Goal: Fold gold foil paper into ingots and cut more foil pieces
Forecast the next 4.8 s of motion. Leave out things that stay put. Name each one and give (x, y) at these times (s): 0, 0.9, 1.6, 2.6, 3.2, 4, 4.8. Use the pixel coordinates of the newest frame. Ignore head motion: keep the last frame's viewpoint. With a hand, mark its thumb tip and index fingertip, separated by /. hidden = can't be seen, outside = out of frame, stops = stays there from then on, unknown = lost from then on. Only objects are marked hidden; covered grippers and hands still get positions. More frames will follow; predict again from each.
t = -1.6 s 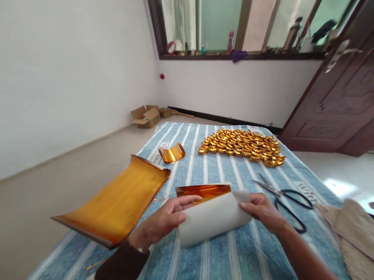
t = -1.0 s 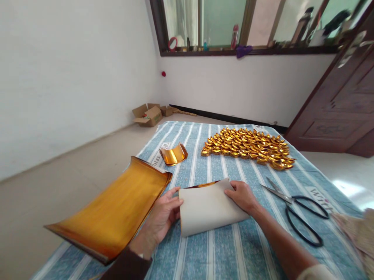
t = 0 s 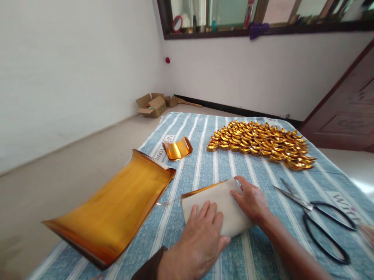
left hand: (229, 240)/(226, 218) (226, 246)/(223, 215) (220, 247)/(222, 214) (222, 253)/(221, 216) (224, 250)/(222, 215) (222, 226)/(220, 207) (224, 235)/(219, 205)
right hand: (234, 190)/(235, 178) (233, 189)/(236, 192) (232, 190)/(234, 195) (232, 192)/(236, 198) (232, 192)/(237, 198) (232, 193)/(237, 195) (221, 219)/(233, 193)

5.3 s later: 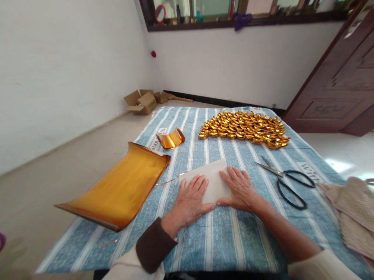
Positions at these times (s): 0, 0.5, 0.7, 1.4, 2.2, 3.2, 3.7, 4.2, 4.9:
white-backed gold foil sheet: (207, 184) (209, 184) (209, 184) (209, 186) (207, 186) (204, 183) (205, 182) (210, 170) (211, 164)
black-handled scissors: (283, 176) (283, 176) (283, 176) (283, 176) (283, 176) (262, 176) (256, 183) (252, 175) (252, 170)
left hand: (213, 205)/(209, 182) (211, 205)/(208, 182) (212, 205)/(208, 182) (200, 222)/(204, 183) (190, 215)/(197, 180) (217, 193)/(218, 178) (218, 194)/(218, 178) (222, 181)/(221, 166) (225, 171)/(224, 159)
right hand: (217, 203)/(221, 173) (232, 196)/(226, 168) (235, 196)/(228, 169) (241, 195)/(229, 173) (258, 173)/(254, 167) (273, 187)/(276, 188) (269, 192)/(269, 192) (263, 184)/(261, 183) (257, 175)/(259, 178)

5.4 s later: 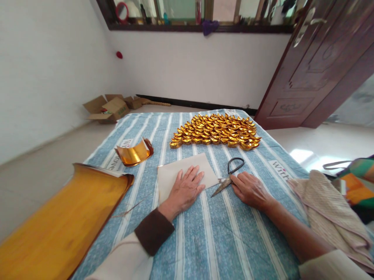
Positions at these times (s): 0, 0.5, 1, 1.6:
right hand: (233, 184)/(231, 179) (232, 184)/(229, 179) (234, 185)/(230, 181) (239, 189)/(234, 185)

